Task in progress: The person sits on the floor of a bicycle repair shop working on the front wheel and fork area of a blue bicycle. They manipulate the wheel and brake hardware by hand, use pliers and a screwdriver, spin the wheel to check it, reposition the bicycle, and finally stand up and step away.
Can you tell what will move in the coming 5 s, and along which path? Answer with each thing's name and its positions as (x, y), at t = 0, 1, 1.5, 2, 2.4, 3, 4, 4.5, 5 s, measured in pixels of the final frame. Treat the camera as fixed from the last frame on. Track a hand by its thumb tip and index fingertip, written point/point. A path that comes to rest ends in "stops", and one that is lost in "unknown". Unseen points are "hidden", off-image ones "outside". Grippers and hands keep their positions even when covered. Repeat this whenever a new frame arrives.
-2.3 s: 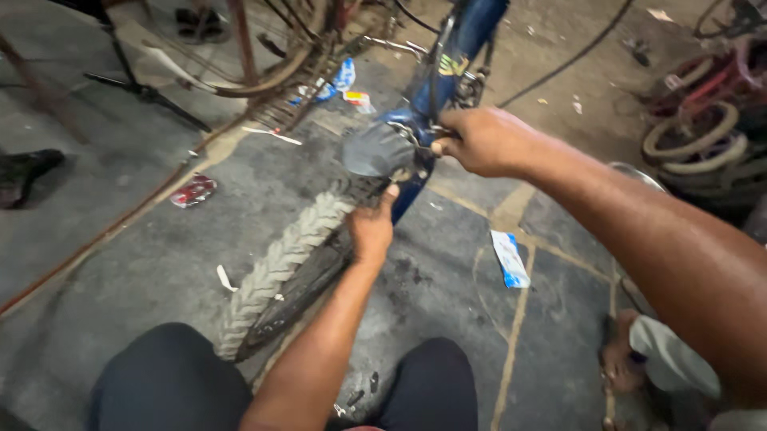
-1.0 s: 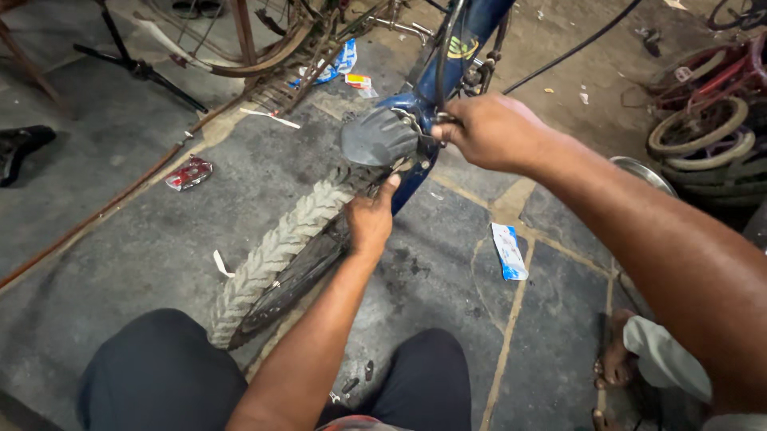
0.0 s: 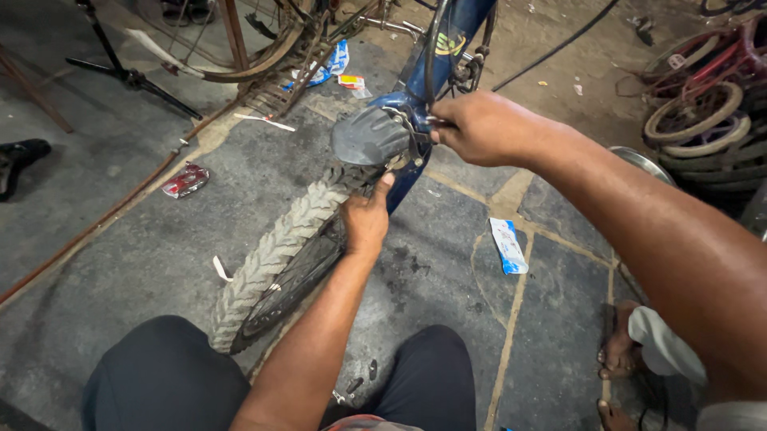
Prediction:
blue bicycle: (395, 126) (394, 127) (394, 128) (394, 127) (398, 126) (396, 125) (287, 245) (318, 203) (352, 177)
blue-handled screwdriver: hidden hidden hidden hidden hidden hidden (315, 405) (404, 369) (430, 243)
silver pliers: (436, 121) (433, 126) (432, 125) (435, 124) (434, 121) (395, 328) (299, 380) stops
left hand: (390, 176)/(377, 199) (389, 177)/(375, 184) (394, 179)/(372, 192) (391, 179)/(373, 195) (397, 187)/(369, 210) (317, 306)/(274, 257) (253, 272)/(234, 223) (245, 247)/(225, 188) (326, 120)/(333, 109)
right hand: (435, 138)/(439, 126) (431, 137)/(442, 131) (430, 137)/(436, 124) (433, 139)/(441, 126) (435, 139)/(436, 124) (402, 331)/(403, 321) (304, 414)/(311, 407) (405, 376)/(401, 359) (438, 275)/(443, 252)

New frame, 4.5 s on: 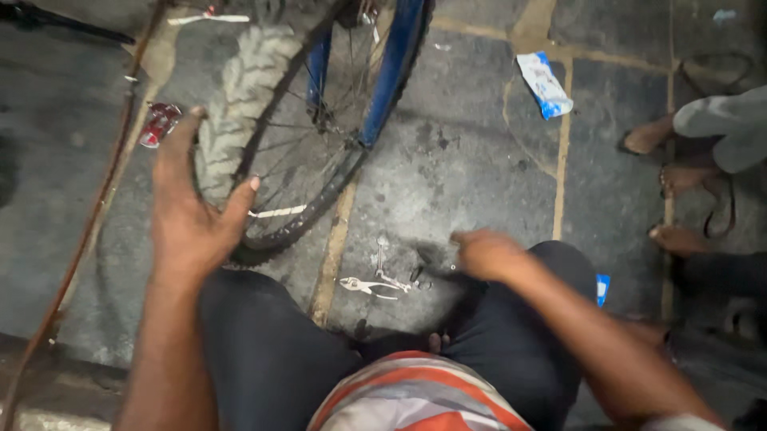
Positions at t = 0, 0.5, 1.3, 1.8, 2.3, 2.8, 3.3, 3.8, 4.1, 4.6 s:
blue bicycle: (318, 96) (345, 49) (372, 1) outside outside outside outside outside outside outside
blue-handled screwdriver: (461, 249) (475, 103) (494, 98) (484, 50) (482, 44) (482, 49) (479, 82) (473, 104) (491, 91) (412, 268)
left hand: (254, 180)/(193, 113) outside outside outside (359, 4)/outside outside outside outside outside outside
right hand: (465, 255)/(455, 241) (495, 141)/(494, 110) (516, 135)/(515, 101) (513, 78)/(525, 65) (510, 59)/(520, 52) (509, 70)/(523, 64) (500, 127)/(518, 116) (492, 155)/(498, 121) (524, 139)/(524, 113) (412, 187)/(419, 182)

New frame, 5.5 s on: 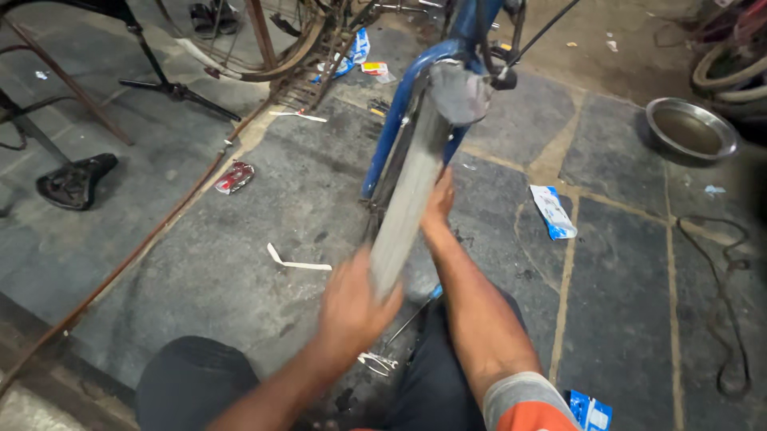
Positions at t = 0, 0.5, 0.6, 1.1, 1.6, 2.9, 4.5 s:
blue bicycle: (449, 90) (443, 74) (442, 75) (432, 76) (420, 95) (387, 138) hidden
left hand: (396, 285)/(366, 252) (313, 364)/(303, 342) (311, 372)/(296, 342) (306, 367)/(294, 335) (333, 279)/(298, 235) (354, 187)/(335, 131) (354, 164)/(351, 122)
right hand: (437, 160)/(434, 158) (436, 154)/(435, 156) (433, 155)/(435, 157) (430, 156)/(431, 161) (416, 172)/(422, 174) (372, 317)/(375, 315) unknown

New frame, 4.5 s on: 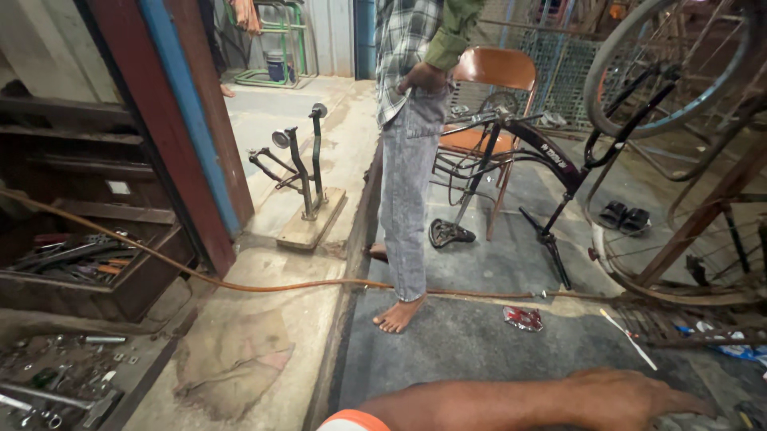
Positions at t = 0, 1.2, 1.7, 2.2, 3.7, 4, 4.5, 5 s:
left hand: outside/(711, 414) (675, 430)/(706, 416) outside/(706, 420) outside/(712, 403) outside outside outside outside

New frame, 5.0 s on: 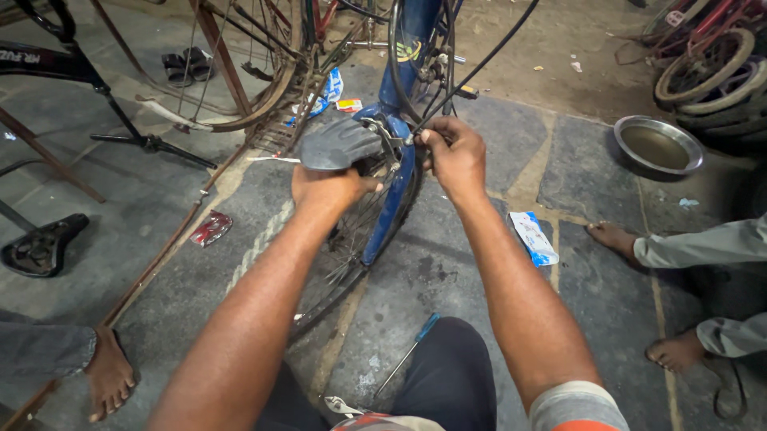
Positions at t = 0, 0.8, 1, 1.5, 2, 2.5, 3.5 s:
blue bicycle: (378, 136) (379, 135) (378, 135) (378, 136) (384, 131) (406, 155) (429, 125)
small silver spanner: (424, 138) (430, 124) (429, 122) (430, 124) (456, 248) hidden hidden
left hand: (381, 187)/(359, 134) (379, 185)/(373, 136) (379, 185)/(368, 137) (382, 184)/(363, 141) (315, 222)/(284, 195) (352, 233)/(341, 220) (384, 183)/(380, 189)
right hand: (427, 135)/(425, 131) (445, 110)/(434, 117) (445, 110)/(435, 118) (456, 111)/(446, 116) (452, 248)/(456, 239) (417, 306)/(450, 271) (422, 421)/(437, 409)

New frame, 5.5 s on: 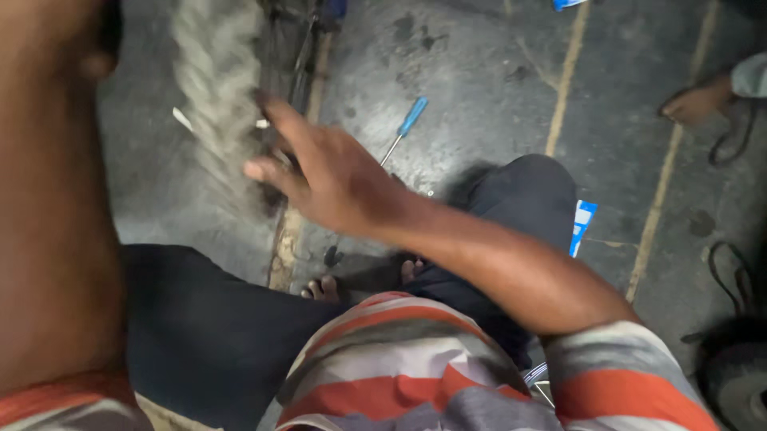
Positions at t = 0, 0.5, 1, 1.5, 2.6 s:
blue bicycle: (240, 72) (216, 29) outside outside outside
right hand: (258, 167)/(256, 96) (326, 261)/(330, 253) (375, 180)/(377, 159) (411, 256)/(413, 249) unknown

